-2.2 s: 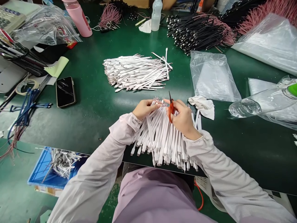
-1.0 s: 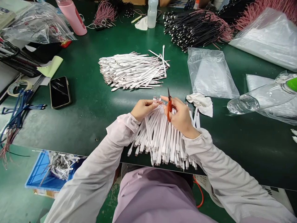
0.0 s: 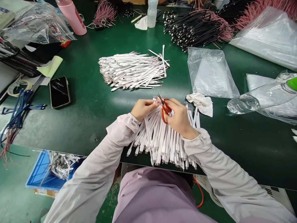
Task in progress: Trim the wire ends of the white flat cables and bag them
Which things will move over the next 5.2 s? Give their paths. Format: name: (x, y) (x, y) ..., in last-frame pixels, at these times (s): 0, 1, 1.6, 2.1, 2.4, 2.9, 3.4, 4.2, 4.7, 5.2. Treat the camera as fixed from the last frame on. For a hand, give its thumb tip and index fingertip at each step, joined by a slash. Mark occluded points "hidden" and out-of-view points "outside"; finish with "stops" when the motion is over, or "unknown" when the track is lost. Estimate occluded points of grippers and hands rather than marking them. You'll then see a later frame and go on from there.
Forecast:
red-handled scissors: (165, 108) (170, 107) (164, 110) (169, 108) (164, 111) (233, 136) (252, 147) stops
pile of white flat cables: (162, 134) (161, 134) (162, 135) (162, 135) (162, 135) (168, 133) (165, 132) (158, 122) (154, 106) (154, 106)
bunch of white flat cables: hidden hidden hidden hidden hidden hidden hidden (150, 92) (183, 61) (244, 110)
left hand: (163, 104)/(161, 106) (159, 111)/(159, 112) (159, 112)/(159, 112) (156, 112)/(158, 102) (156, 111)/(156, 101) (143, 111)/(142, 107) (153, 143)/(148, 147) (170, 148)/(174, 145) (166, 126)/(170, 124) (172, 134)/(176, 132)
right hand: (164, 109)/(158, 105) (165, 108)/(160, 104) (161, 112)/(158, 111) (165, 109)/(159, 105) (162, 112)/(157, 111) (228, 133)/(231, 134) (173, 138)/(183, 139) (155, 104)/(160, 98) (182, 84)/(180, 77) (232, 100)/(221, 107)

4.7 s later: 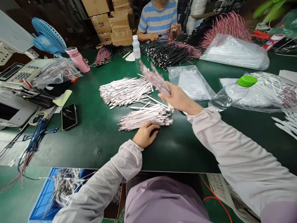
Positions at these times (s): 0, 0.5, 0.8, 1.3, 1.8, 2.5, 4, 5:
bunch of white flat cables: (157, 81) (203, 107) (184, 164) (172, 172) (169, 176) (167, 176) stops
left hand: (158, 132)/(161, 129) (161, 136)/(165, 135) unknown
right hand: (160, 96)/(158, 92) (192, 102)/(190, 108) (177, 171)/(168, 174) (190, 181)/(187, 179) (181, 180)/(179, 188) (178, 169)/(176, 171) (173, 163)/(175, 170) (174, 161)/(170, 163)

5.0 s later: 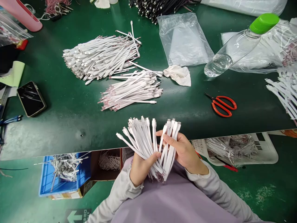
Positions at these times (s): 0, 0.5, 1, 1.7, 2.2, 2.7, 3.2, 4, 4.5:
bunch of white flat cables: (155, 147) (156, 147) (157, 147) (154, 142) (148, 129) (152, 130) (151, 127) stops
left hand: (159, 151)/(157, 144) (159, 152)/(156, 143) (155, 148)/(156, 144) (162, 148)/(163, 151) (149, 133)/(148, 130) (152, 132)/(153, 133) (156, 130)/(156, 130) (151, 125)/(153, 129) (151, 122)/(153, 122)
right hand: (163, 134)/(159, 136) (164, 132)/(161, 135) (161, 133)/(166, 139) (159, 128)/(159, 131) (163, 113)/(161, 119) (158, 113)/(163, 119) (159, 111)/(158, 116) (159, 108)/(163, 116) (156, 112)/(155, 117)

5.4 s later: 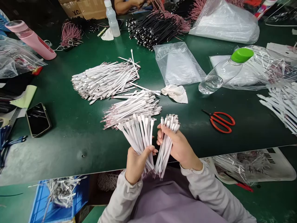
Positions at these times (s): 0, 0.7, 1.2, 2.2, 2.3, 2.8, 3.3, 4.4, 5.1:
left hand: (154, 144)/(155, 149) (155, 143)/(155, 143) (152, 141)/(154, 140) (149, 126)/(149, 124) (155, 127)/(152, 125) (152, 126)/(150, 131) (153, 126)/(148, 132) (153, 126)/(149, 133) (153, 125)/(149, 137)
right hand: (162, 125)/(158, 128) (161, 124)/(162, 130) (158, 127)/(163, 129) (153, 134)/(155, 138) (152, 137)/(154, 141) (153, 132)/(153, 135) (152, 135)/(156, 139) (152, 138)/(155, 138) (152, 136)/(156, 141)

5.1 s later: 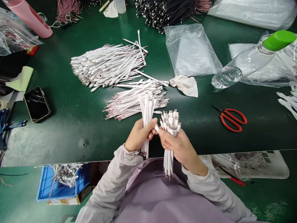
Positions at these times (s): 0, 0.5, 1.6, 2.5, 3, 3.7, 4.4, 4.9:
bunch of white flat cables: (159, 134) (159, 135) (159, 136) (162, 109) (161, 109) (161, 112) (161, 109) (153, 112)
left hand: (161, 118)/(154, 130) (161, 119)/(154, 132) (161, 118)/(155, 131) (165, 107)/(160, 108) (159, 106)/(156, 112) (162, 108)/(156, 112) (162, 95)/(157, 94) (151, 94)/(145, 100)
right hand: (158, 129)/(161, 135) (158, 130)/(160, 134) (158, 128)/(161, 135) (164, 90)/(167, 94) (164, 92)/(164, 93) (161, 99)/(163, 97) (153, 108)/(153, 111) (154, 106)/(153, 107)

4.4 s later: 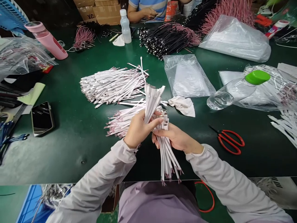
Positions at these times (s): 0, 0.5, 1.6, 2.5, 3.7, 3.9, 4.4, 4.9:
bunch of white flat cables: (160, 131) (153, 133) (156, 134) (156, 134) (156, 134) (157, 134) (162, 132) (164, 130)
left hand: (161, 118)/(157, 116) (151, 116)/(145, 120) (149, 121)/(146, 122) (148, 123)/(145, 124) (155, 119)/(150, 121) (153, 117)/(154, 117) (165, 129)/(161, 129) (162, 126)/(161, 124)
right hand: (153, 130)/(153, 132) (154, 128)/(153, 127) (152, 131)/(156, 131) (153, 134)/(156, 133) (156, 131)/(154, 129) (157, 127)/(157, 127) (162, 119)/(160, 118) (164, 119)/(166, 116)

